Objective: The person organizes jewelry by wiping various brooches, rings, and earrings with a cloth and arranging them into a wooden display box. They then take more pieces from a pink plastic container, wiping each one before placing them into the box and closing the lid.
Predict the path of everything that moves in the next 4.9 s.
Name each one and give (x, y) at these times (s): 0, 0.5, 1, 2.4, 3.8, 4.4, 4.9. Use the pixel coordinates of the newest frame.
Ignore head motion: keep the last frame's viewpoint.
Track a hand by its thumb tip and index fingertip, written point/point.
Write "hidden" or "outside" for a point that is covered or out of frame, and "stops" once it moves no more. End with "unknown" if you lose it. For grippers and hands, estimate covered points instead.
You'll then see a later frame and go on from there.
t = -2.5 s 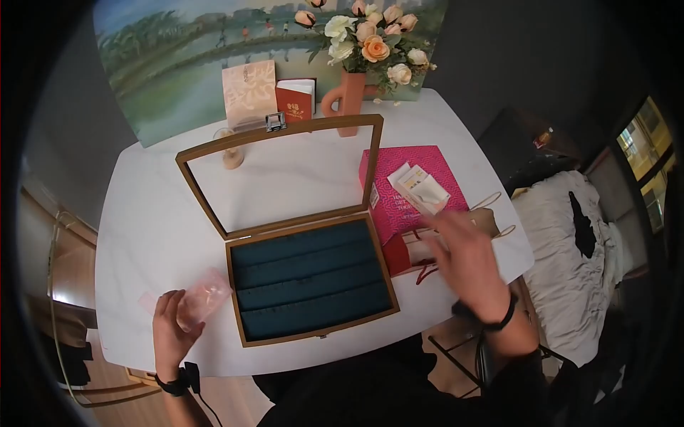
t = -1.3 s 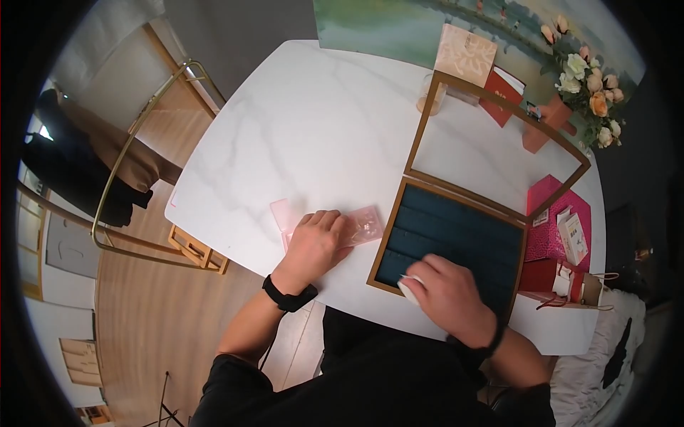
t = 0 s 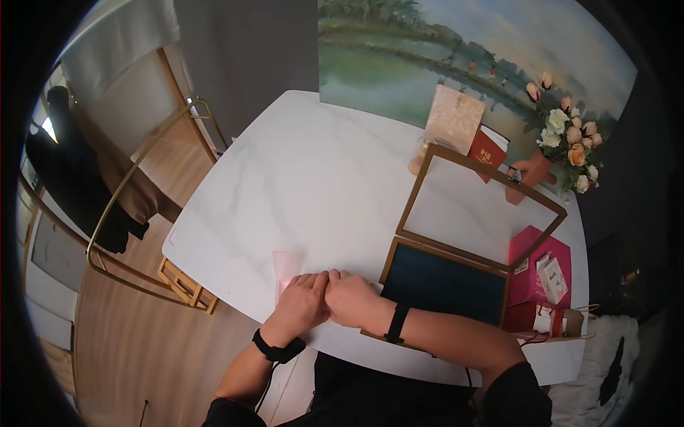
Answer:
pink plastic jewelry container: (286, 280) (321, 279) (327, 278) (325, 292) (333, 286) stops
small white wiping cloth: hidden (365, 301) (357, 305) hidden (427, 314) (457, 327) (452, 328)
left hand: (329, 307)/(331, 274) (328, 305)/(326, 273) (325, 298)/(325, 268) (316, 300)/(294, 246) (322, 300)/(320, 291) (328, 293)/(326, 285) (324, 293)/(322, 287)
right hand: (335, 307)/(335, 289) (329, 302)/(327, 284) (327, 302)/(328, 283) (332, 278)/(333, 275) (405, 293)/(401, 287) (463, 317)/(456, 314) (456, 323)/(452, 313)

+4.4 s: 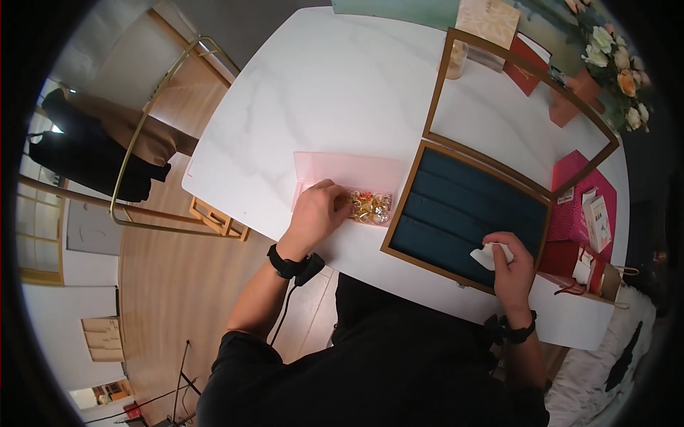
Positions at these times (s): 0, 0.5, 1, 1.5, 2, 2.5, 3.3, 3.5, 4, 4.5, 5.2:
small white wiping cloth: (489, 255) (484, 256) (481, 255) (481, 256) (481, 255) (481, 256) (506, 242) (518, 247) (485, 246) (492, 244) (491, 248)
pearl and gold flower brooch: hidden hidden hidden hidden (328, 190) (326, 192) (475, 229) (486, 236) (466, 238) (481, 246) (480, 246)
left hand: (346, 205)/(343, 196) (341, 205)/(341, 198) (343, 201)/(344, 196) (346, 198)/(344, 195) (346, 197)/(344, 192) (347, 196)/(344, 187) (474, 234)/(477, 217) (480, 239)/(484, 225) (465, 243)/(475, 229) (474, 249)/(484, 234) (474, 249)/(482, 239)
right hand: (498, 245)/(489, 239) (489, 250)/(485, 237) (485, 251)/(483, 242) (484, 251)/(483, 246) (485, 253)/(484, 247) (485, 254)/(484, 247) (507, 245)/(516, 239) (519, 244)/(527, 238) (482, 265)/(491, 249) (489, 259)/(495, 244) (491, 260)/(495, 249)

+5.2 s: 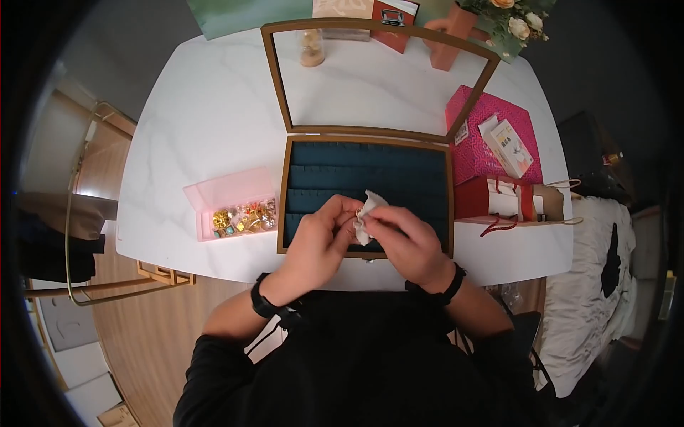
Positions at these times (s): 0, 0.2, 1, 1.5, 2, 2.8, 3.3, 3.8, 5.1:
small white wiping cloth: (368, 217) (367, 225) (376, 229) (374, 229) (372, 228) (368, 228) (367, 232) (378, 231) (385, 242)
pearl and gold flower brooch: (359, 218) (358, 227) (370, 230) (366, 233) (367, 230) (359, 223) (358, 229) (366, 230) (379, 240)
left hand: (353, 223)/(359, 211) (354, 227)/(362, 216) (366, 242)/(370, 216) (362, 226)/(370, 219) (357, 233)/(364, 224) (349, 223)/(360, 218) (352, 233)/(358, 223) (353, 230)/(360, 220) (362, 249)/(365, 235)
right hand: (375, 228)/(371, 217) (374, 241)/(366, 227) (382, 237)/(379, 228) (384, 236)/(378, 230) (381, 233)/(375, 226) (379, 236)/(374, 223) (378, 241)/(366, 231) (380, 229)/(377, 218) (394, 243)/(391, 231)

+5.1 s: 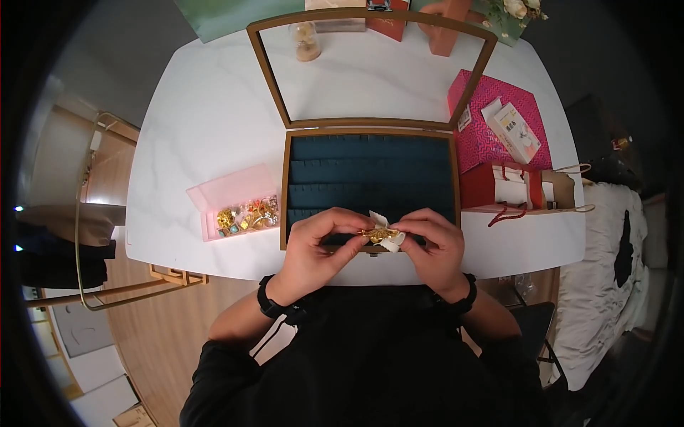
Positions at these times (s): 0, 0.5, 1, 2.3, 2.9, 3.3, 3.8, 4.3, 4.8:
small white wiping cloth: (386, 235) (385, 231) (407, 230) stops
pearl and gold flower brooch: (379, 234) (382, 226) (363, 193) (372, 167) stops
left hand: (362, 243)/(365, 229) (367, 227)/(368, 219) (350, 190)/(353, 186) (362, 159)/(365, 156) (362, 163)/(366, 158) (357, 157)/(364, 147) (362, 163)/(370, 156) (359, 161)/(369, 152) (354, 146)/(370, 136)
right hand: (395, 235)/(392, 224) (393, 234)/(393, 222) (413, 230)/(413, 220) (410, 233)/(409, 225) (409, 234)/(409, 225) (409, 233)/(408, 225) (410, 233)/(409, 225) (409, 233)/(409, 225) (416, 230)/(413, 221)

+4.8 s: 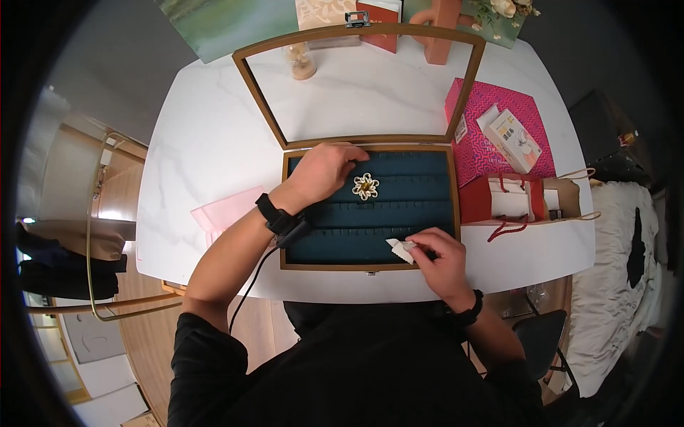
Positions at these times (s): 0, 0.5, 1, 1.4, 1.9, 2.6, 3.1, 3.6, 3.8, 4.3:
small white wiping cloth: (402, 250) (403, 250) (405, 249) (406, 249) (413, 248) (425, 246) (429, 245) (415, 248) (413, 247) (425, 246)
left hand: (348, 165)/(364, 154) (356, 160)/(375, 148) (357, 188)/(366, 181) (352, 188)/(362, 180) (211, 232)/(210, 226) (207, 246)/(205, 241) (221, 247)/(220, 233) (228, 249)/(224, 231) (227, 247)/(223, 229) (230, 239)/(226, 230)
right hand: (412, 247)/(410, 239) (410, 247)/(409, 238) (409, 245)/(408, 240) (411, 245)/(410, 240) (421, 238)/(416, 237) (435, 232)/(431, 230) (440, 233)/(439, 228) (426, 235)/(422, 232) (424, 236)/(419, 232) (434, 235)/(431, 232)

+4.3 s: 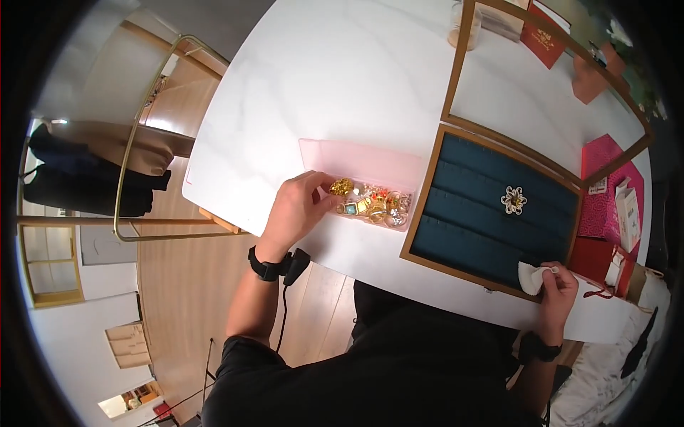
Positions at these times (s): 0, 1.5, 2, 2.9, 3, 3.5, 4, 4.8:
small white wiping cloth: (531, 278) (546, 267) (536, 283) (515, 311) (522, 310) (525, 298) (526, 314) (519, 300)
yellow gold brooch: (341, 188) (540, 252) (532, 269) (517, 295) (522, 297) (522, 301) (522, 305) (523, 297)
left hand: (336, 198)/(334, 186) (536, 263)/(535, 260) (532, 279)/(537, 276) (514, 296)/(518, 295) (518, 297)/(523, 295) (526, 296)/(528, 295) (517, 313)/(521, 306) (512, 313)/(513, 306)
right hand: (543, 271)/(542, 267) (544, 277)/(556, 261) (536, 286)/(550, 260) (511, 320)/(526, 296) (515, 318)/(532, 299) (517, 309)/(528, 287) (525, 312)/(530, 292) (520, 303)/(519, 293)

